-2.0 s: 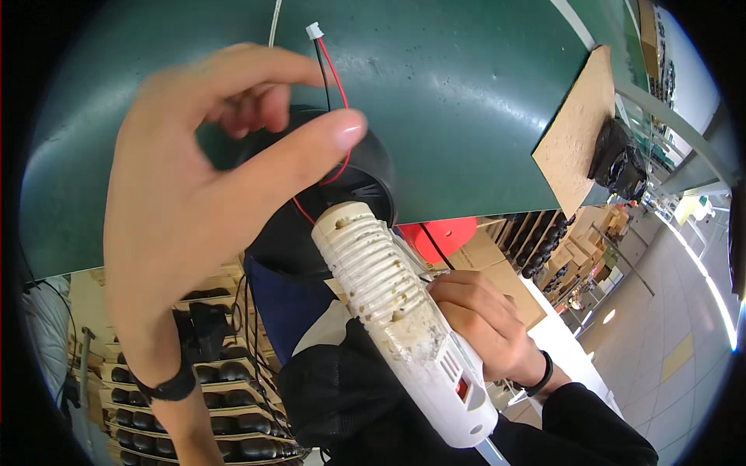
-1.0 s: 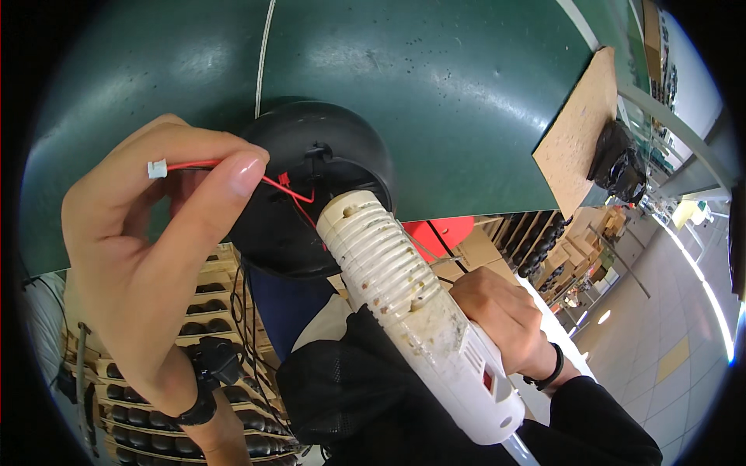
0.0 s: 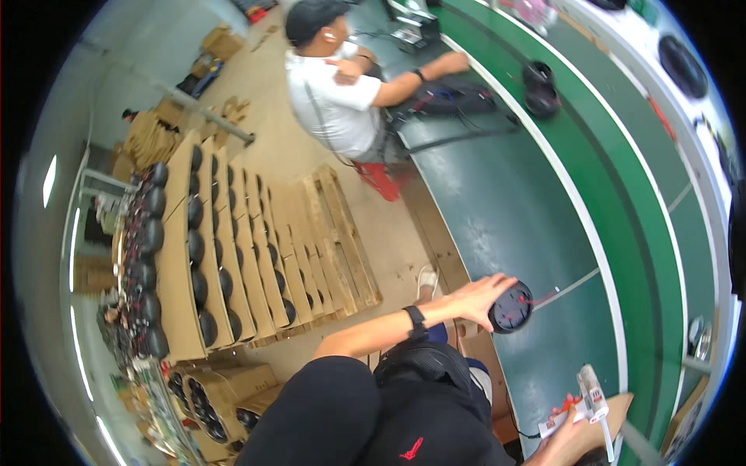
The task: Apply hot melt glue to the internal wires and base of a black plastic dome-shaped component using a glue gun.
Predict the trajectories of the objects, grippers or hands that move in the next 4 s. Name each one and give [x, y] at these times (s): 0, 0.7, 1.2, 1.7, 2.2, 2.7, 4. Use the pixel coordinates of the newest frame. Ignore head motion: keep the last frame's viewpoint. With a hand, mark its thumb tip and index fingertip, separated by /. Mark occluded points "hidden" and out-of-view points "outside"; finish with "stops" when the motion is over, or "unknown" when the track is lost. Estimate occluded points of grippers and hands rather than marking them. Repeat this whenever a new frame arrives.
white hot glue gun: [591, 395] [589, 358] [585, 330] [572, 377] [575, 388] [573, 397] [549, 335]
black plastic dome with wires: [508, 305] [156, 276] [159, 276] hidden hidden hidden hidden
black plastic dome with wires: [542, 101] [542, 101] [542, 101] [542, 101] [542, 101] [542, 101] [548, 273]
left hand: [487, 328]/[511, 277] [163, 269]/[150, 292] [161, 270]/[154, 288] [194, 234]/[192, 230] [410, 212]/[411, 210] [532, 125]/[524, 117] [535, 268]/[537, 267]
right hand: [576, 401]/[576, 397] [574, 324]/[569, 325] [576, 324]/[571, 324] [546, 374]/[555, 367] [541, 393]/[554, 383] [540, 398]/[555, 390] [526, 349]/[537, 341]

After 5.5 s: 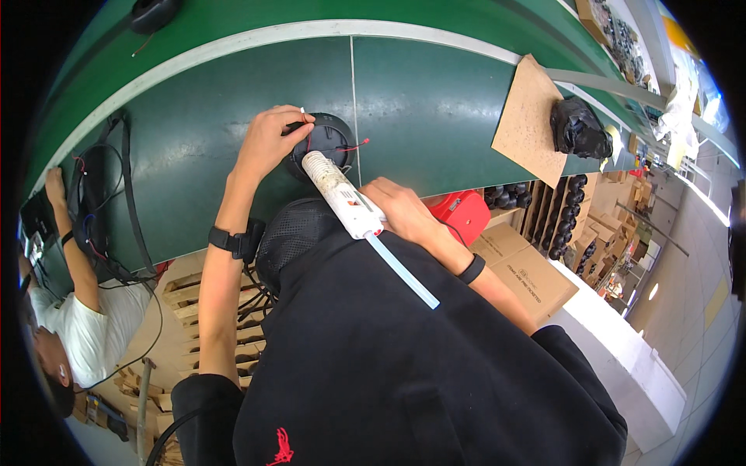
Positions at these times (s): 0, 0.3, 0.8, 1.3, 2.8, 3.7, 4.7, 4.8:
white hot glue gun: [343, 195] [344, 196] [345, 194] [359, 194] [363, 189] [374, 189] [451, 159] [449, 159]
black plastic dome with wires: [321, 147] [321, 147] [321, 147] [319, 147] [413, 105] stops
black plastic dome with wires: [155, 13] [155, 13] [155, 13] [155, 13] [155, 13] [155, 13] outside outside
left hand: [308, 126]/[308, 118] [286, 147]/[286, 141] [281, 165]/[281, 159] [297, 180]/[302, 120] [341, 124]/[331, 123] [300, 182]/[309, 116] outside outside
right hand: [367, 219]/[360, 195] [370, 221]/[363, 196] [368, 218]/[363, 196] [378, 220]/[369, 195] [387, 215]/[381, 194] [393, 220]/[389, 197] [444, 193]/[444, 162] [443, 193]/[443, 161]

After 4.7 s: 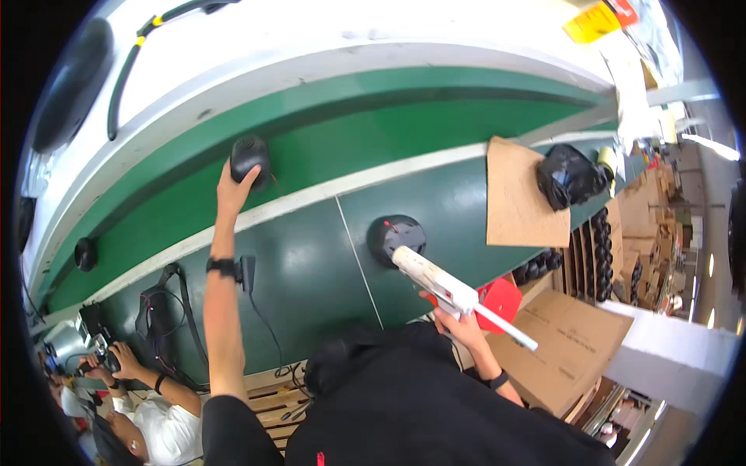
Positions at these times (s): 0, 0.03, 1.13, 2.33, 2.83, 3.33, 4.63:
white hot glue gun: [436, 281] [434, 281] [383, 315] [372, 321] [374, 320] [388, 317] [378, 327]
black plastic dome with wires: [249, 161] [258, 174] [305, 288] [351, 290] [351, 290] [350, 288] [348, 299]
left hand: [259, 168]/[238, 151] [259, 180]/[246, 167] [293, 268]/[290, 264] [329, 279]/[329, 272] [328, 298]/[331, 293] [341, 315]/[333, 268] [344, 272]/[341, 273]
right hand: [436, 311]/[432, 285] [434, 311]/[430, 284] [404, 330]/[396, 314] [398, 329]/[386, 312] [399, 330]/[389, 312] [405, 331]/[400, 310] [404, 337]/[393, 321]

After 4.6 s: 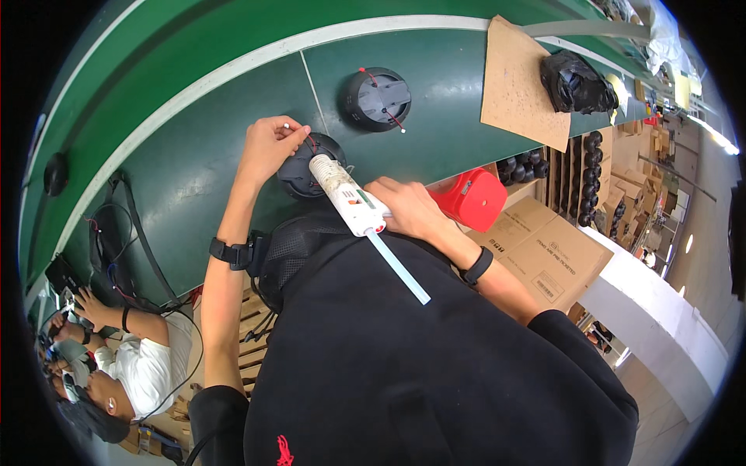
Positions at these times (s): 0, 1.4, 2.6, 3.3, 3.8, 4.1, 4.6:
white hot glue gun: [349, 195] [423, 174] [461, 70] stops
black plastic dome with wires: [377, 99] [377, 99] [375, 109] [261, 314] [306, 437] [357, 450] [410, 442]
black plastic dome with wires: [311, 165] [310, 169] [296, 342] [356, 463] [375, 464] outside outside
left hand: [307, 131]/[303, 134] [282, 202]/[277, 149] [318, 333]/[286, 355] [364, 452]/[358, 465] [375, 458]/[396, 465] [370, 445]/[372, 462] [405, 445]/[424, 451]
right hand: [381, 213]/[368, 191] [435, 206]/[431, 186] [387, 135]/[378, 70] [297, 306]/[227, 289] [320, 434]/[292, 457] [354, 450]/outside [369, 444]/[371, 449]

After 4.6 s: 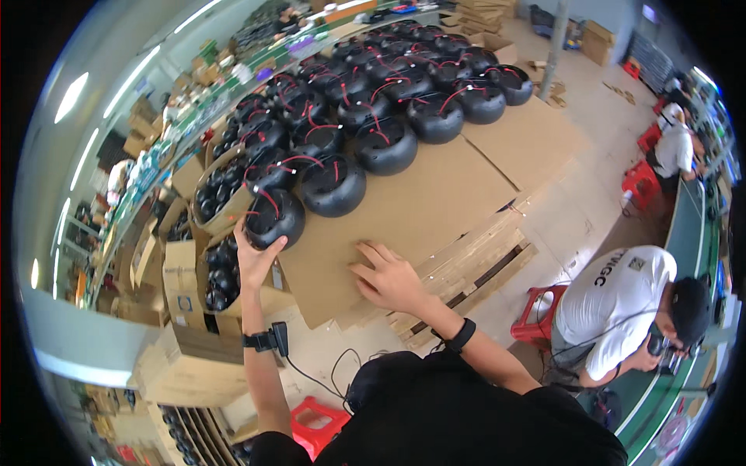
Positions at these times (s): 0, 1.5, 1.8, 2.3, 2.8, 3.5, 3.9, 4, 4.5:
black plastic dome with wires: [274, 219] [303, 201] [301, 182] hidden hidden hidden hidden hidden hidden
left hand: [284, 239]/[245, 214] [290, 237]/[267, 200] [299, 277]/[303, 268] [362, 316]/[363, 315] [444, 378]/[446, 375] [564, 455]/[568, 453] outside outside outside
right hand: [361, 280]/[355, 264] [355, 211]/[366, 212] [436, 335]/[438, 329] outside outside outside outside outside outside

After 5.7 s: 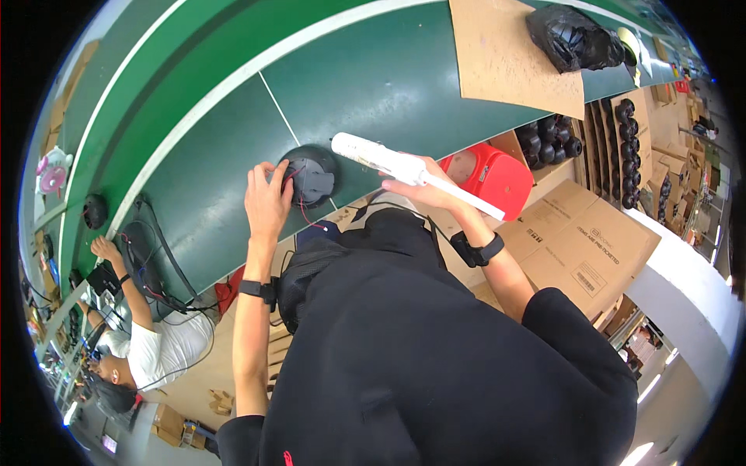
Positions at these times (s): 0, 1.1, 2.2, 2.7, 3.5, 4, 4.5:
white hot glue gun: [380, 160] [393, 182] [399, 186] [390, 189] [353, 215] stops
black plastic dome with wires: [308, 176] [324, 186] [322, 185] [316, 185] [335, 181] stops
left hand: [288, 182]/[285, 164] [303, 185]/[304, 174] [306, 181]/[305, 174] [294, 183]/[289, 179] [315, 167]/[311, 164] [314, 167]/[309, 165] [305, 181]/[304, 177]
right hand: [385, 185]/[387, 173] [397, 198]/[392, 183] [400, 202]/[401, 187] [400, 203]/[402, 192] [376, 229]/[371, 207] [374, 230]/[373, 207] [378, 229]/[380, 207]

